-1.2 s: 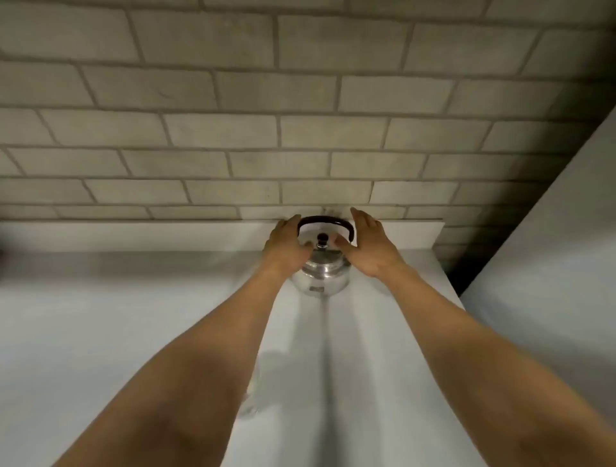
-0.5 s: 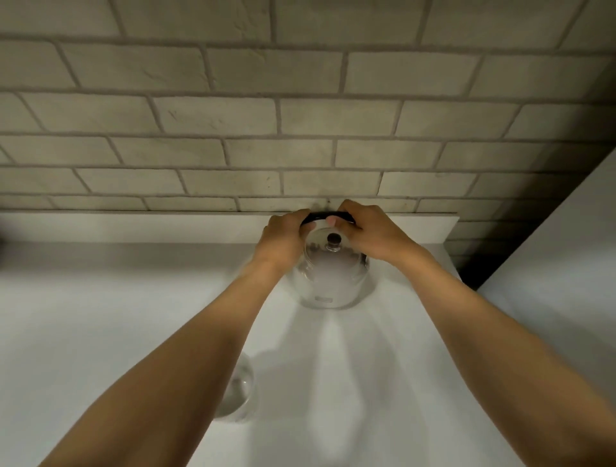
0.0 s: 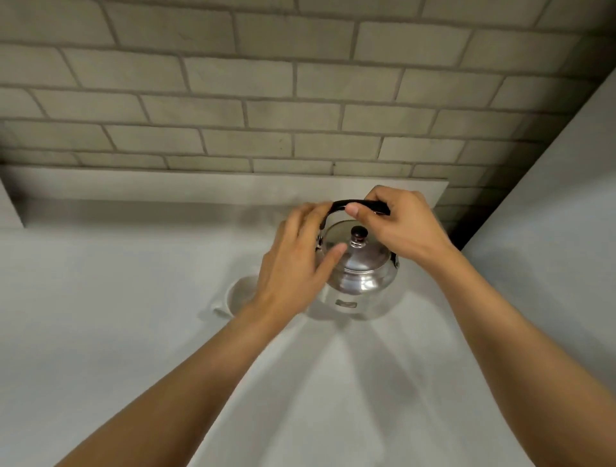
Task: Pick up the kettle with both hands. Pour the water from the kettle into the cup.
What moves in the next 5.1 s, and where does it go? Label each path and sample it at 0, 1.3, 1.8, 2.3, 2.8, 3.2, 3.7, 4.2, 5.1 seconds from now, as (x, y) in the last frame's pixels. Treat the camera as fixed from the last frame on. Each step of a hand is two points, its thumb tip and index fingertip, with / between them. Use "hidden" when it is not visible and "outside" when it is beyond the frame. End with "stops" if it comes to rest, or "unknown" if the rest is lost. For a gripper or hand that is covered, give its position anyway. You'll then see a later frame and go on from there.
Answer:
silver kettle with black handle: (353, 264) (347, 291) (353, 281) (357, 282) (354, 276) (352, 271) (348, 271) (349, 267) (348, 265)
left hand: (344, 243)/(329, 204) (332, 305)/(315, 265) (335, 293)/(314, 256) (336, 297)/(317, 259) (337, 290)/(316, 252) (331, 288)/(314, 253) (328, 289)/(312, 255) (327, 286)/(316, 255) (326, 282)/(311, 248)
right hand: (350, 204)/(368, 219) (272, 244)/(276, 235) (255, 246)/(264, 238) (255, 249)/(272, 239) (252, 245)/(269, 232) (247, 245)/(270, 234) (241, 247)/(262, 233) (242, 243)/(260, 229) (241, 239)/(263, 225)

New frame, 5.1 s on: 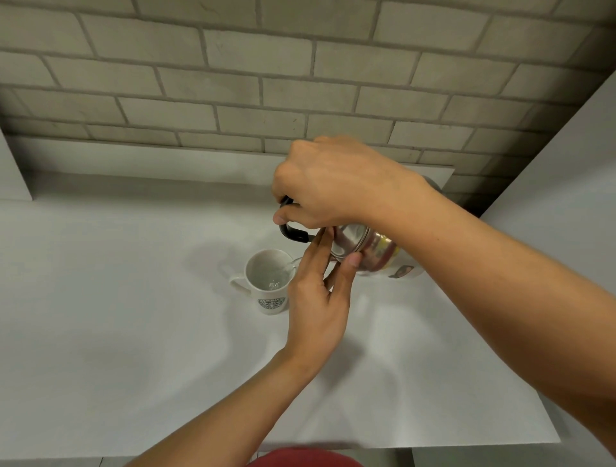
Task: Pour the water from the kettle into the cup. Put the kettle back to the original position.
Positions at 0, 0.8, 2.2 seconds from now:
silver kettle with black handle: (371, 237) (370, 245) (335, 195)
left hand: (349, 252)/(335, 221) (339, 239)/(324, 237) (316, 160)/(321, 150)
right hand: (271, 209)/(290, 197) (339, 182)/(340, 175) (360, 166)/(359, 169)

